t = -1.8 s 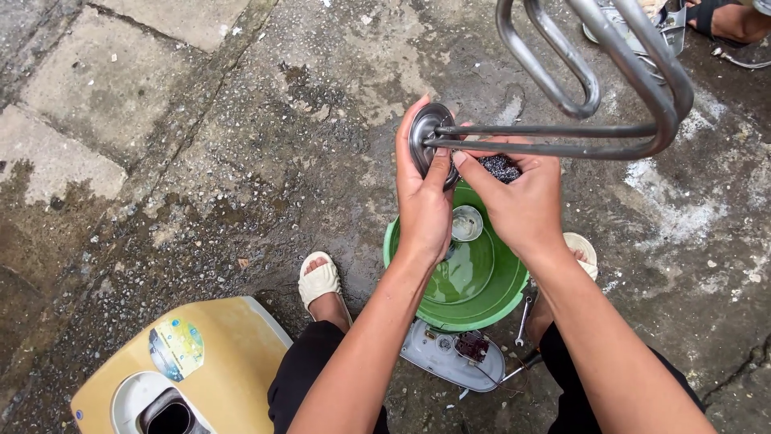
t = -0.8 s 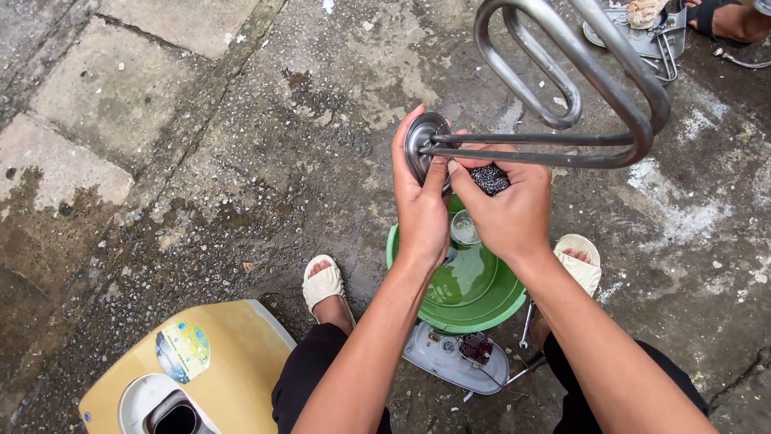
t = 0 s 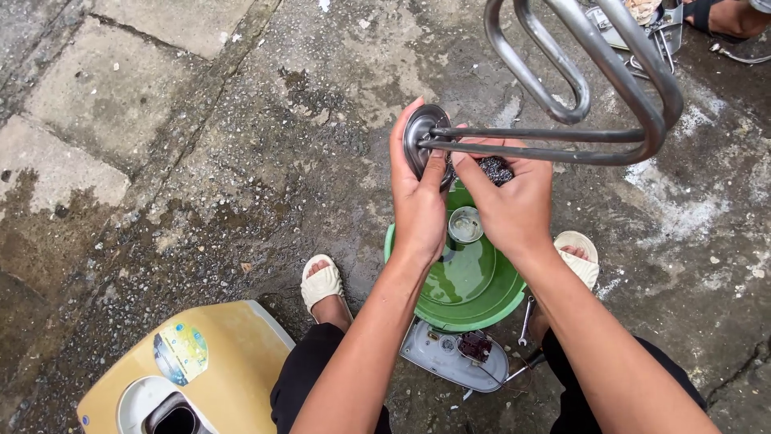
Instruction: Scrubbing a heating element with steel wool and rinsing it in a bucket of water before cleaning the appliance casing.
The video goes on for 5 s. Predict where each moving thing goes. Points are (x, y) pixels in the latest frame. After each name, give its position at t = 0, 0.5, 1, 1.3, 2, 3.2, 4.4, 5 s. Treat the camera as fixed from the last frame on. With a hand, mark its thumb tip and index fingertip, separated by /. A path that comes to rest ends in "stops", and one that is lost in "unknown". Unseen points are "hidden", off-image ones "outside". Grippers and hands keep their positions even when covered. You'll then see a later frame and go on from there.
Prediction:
steel heating element: (566, 141) (546, 147) (516, 144) (451, 115) (581, 109) (534, 91) (503, 81) (497, 95)
steel wool scrubber: (495, 171) (537, 156) (508, 179) (504, 191) (541, 165) (512, 197) (478, 188) (474, 195)
left hand: (430, 144)/(405, 103) (447, 149)/(424, 100) (452, 157)/(433, 105) (450, 159)/(427, 105) (449, 162)/(418, 105) (444, 135)/(427, 132) (409, 152)/(437, 127) (404, 154)/(430, 125)
right hand: (451, 148)/(457, 149) (487, 133)/(494, 132) (470, 158)/(470, 154) (469, 181)/(467, 179) (523, 157)/(525, 141) (475, 199)/(461, 160) (446, 183)/(443, 177) (439, 186)/(438, 182)

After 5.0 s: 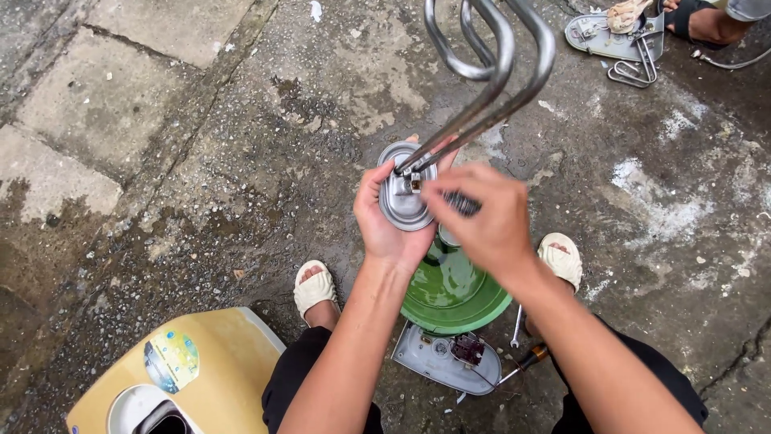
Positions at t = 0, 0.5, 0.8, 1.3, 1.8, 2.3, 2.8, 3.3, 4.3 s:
steel heating element: (479, 106) (483, 114) (508, 116) (478, 107) (463, 106) (491, 103) (496, 112) (497, 115) (436, 79)
steel wool scrubber: (460, 203) (467, 202) (470, 188) (458, 202) (461, 202) (463, 207) (448, 230) (447, 224) (434, 190)
left hand: (391, 163)/(416, 134) (394, 166)/(417, 141) (403, 163)/(422, 134) (415, 153)/(386, 139) (409, 145)/(382, 142) (407, 155)/(396, 137) (393, 158)/(395, 134) (389, 163)/(393, 146) (405, 168)/(401, 139)
right hand: (426, 195)/(425, 191) (432, 193)/(430, 190) (440, 177)/(435, 171) (422, 197)/(419, 188) (425, 196)/(418, 186) (432, 201)/(427, 191) (411, 220)/(404, 215) (417, 209)/(408, 207) (433, 197)/(450, 165)

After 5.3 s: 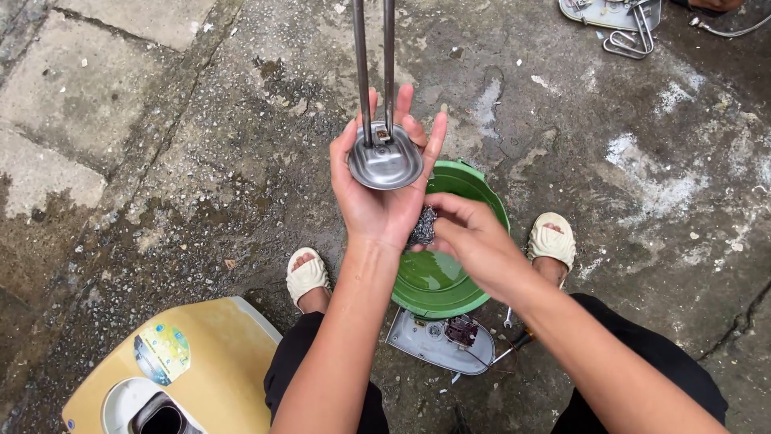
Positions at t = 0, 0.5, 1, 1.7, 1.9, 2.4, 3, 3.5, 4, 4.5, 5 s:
steel heating element: (376, 78) (349, 75) (346, 75) (266, 76) (288, 78) (344, 72) (382, 71) (377, 72) (391, 73) (379, 76) (523, 127)
steel wool scrubber: (423, 225) (457, 204) (472, 184) (528, 108) (462, 153) (460, 167) (502, 169) (494, 158) (506, 150) (534, 131) (529, 161)
left hand: (355, 122)/(372, 93) (342, 123)/(358, 129) (339, 120)/(356, 129) (274, 139)/(293, 144) (284, 138)/(311, 141) (342, 139)/(365, 138) (359, 136)/(389, 103) (358, 125)/(383, 114) (368, 132)/(391, 120) (348, 143)/(379, 122) (432, 153)/(450, 153)
right hand: (431, 230)/(406, 202) (432, 211)/(420, 185) (433, 183)/(433, 179) (494, 116)/(515, 82) (466, 124)/(476, 105) (427, 159)/(427, 137) (464, 158)/(468, 142) (451, 145)/(457, 125) (458, 139)/(462, 131) (501, 127)/(505, 123) (520, 98)/(503, 85)

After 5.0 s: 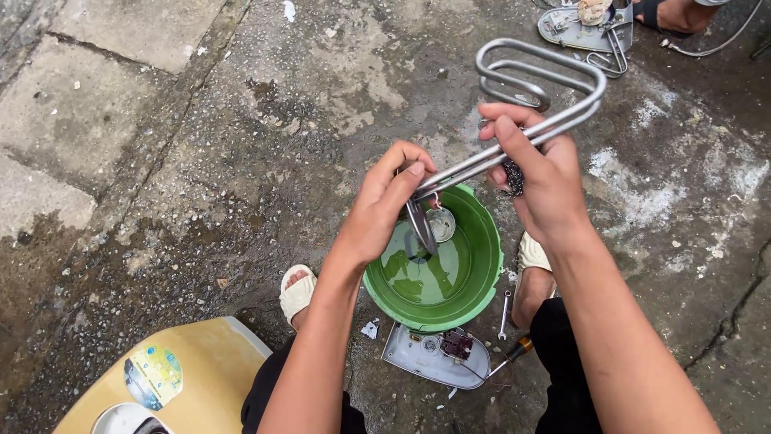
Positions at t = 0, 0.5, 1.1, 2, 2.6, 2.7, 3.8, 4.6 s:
steel heating element: (506, 145) (462, 186) (431, 168) (444, 214) (456, 221) (450, 198) (487, 174) (468, 170)
steel wool scrubber: (513, 176) (482, 176) (500, 131) (490, 151) (484, 162) (488, 153) (453, 195) (457, 167)
left hand: (421, 170)/(438, 169) (466, 194)/(462, 207) (438, 196)/(442, 174) (461, 228)/(453, 225) (466, 261)/(469, 235) (473, 232)/(449, 226) (461, 245)/(459, 218) (470, 198)/(417, 116)
right hand: (502, 118)/(486, 106) (439, 175)/(430, 173) (486, 132)/(485, 90) (445, 166)/(436, 153) (479, 134)/(458, 151) (473, 139)/(456, 153) (425, 181)/(418, 184) (463, 141)/(433, 140)

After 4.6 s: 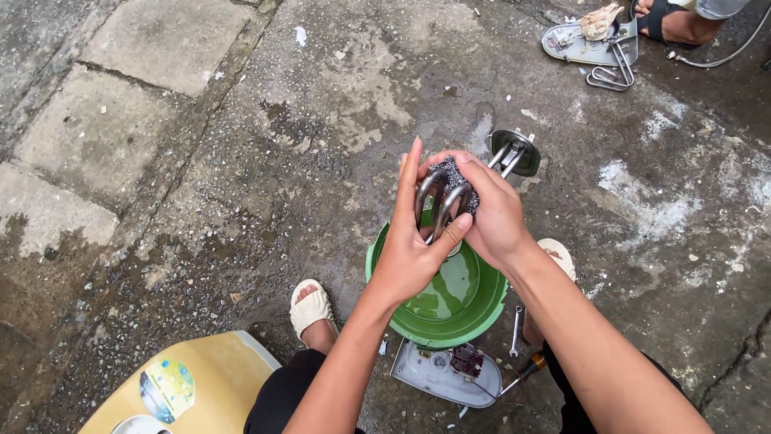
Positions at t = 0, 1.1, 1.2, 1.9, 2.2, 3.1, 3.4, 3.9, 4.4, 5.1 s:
steel heating element: (464, 187) (424, 170) (420, 171) (423, 153) (430, 155) (422, 187) (431, 188) (400, 166) (412, 124) (361, 145)
steel wool scrubber: (455, 183) (431, 214) (424, 220) (436, 229) (440, 233) (425, 207) (448, 190) (448, 205) (463, 205) (444, 208)
left hand: (467, 214)/(414, 136) (417, 180)/(382, 135) (413, 178)/(377, 136) (435, 167)/(389, 126) (432, 175)/(415, 136) (403, 168)/(406, 144) (427, 187)/(413, 150) (452, 229)/(441, 174) (383, 149)/(405, 144) (366, 156)/(357, 148)
right hand: (461, 159)/(432, 158) (419, 220)/(411, 197) (415, 224)/(406, 198) (416, 211)/(397, 199) (429, 206)/(413, 201) (437, 220)/(413, 182) (464, 176)/(440, 169) (459, 178)/(436, 183) (423, 208)/(424, 203) (426, 222)/(424, 184)

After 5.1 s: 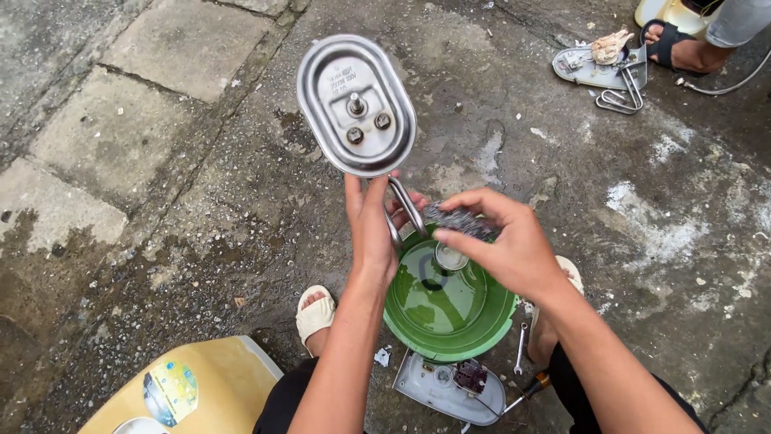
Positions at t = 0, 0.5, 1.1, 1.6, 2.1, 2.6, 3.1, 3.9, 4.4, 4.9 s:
steel heating element: (379, 157) (449, 167) (440, 179) (466, 179) (445, 174) (427, 227) (448, 290) (448, 297) (436, 276) (380, 241)
steel wool scrubber: (461, 222) (451, 222) (450, 225) (449, 227) (446, 236) (518, 282) (554, 282) (549, 275) (493, 279) (462, 304)
left hand: (385, 167)/(375, 159) (414, 179)/(407, 164) (411, 182)/(404, 163) (412, 178)/(405, 163) (412, 184)/(406, 171) (388, 226)/(385, 211) (430, 284)/(426, 272) (420, 278)/(421, 279) (423, 273)/(423, 267) (388, 251)/(375, 224)
right hand: (443, 235)/(442, 197) (431, 219)/(421, 200) (434, 221)/(426, 204) (425, 225)/(424, 212) (420, 232)/(417, 221) (509, 298)/(507, 292) (542, 288)/(544, 288) (540, 282)/(542, 286) (486, 295)/(493, 285) (435, 319)/(436, 311)

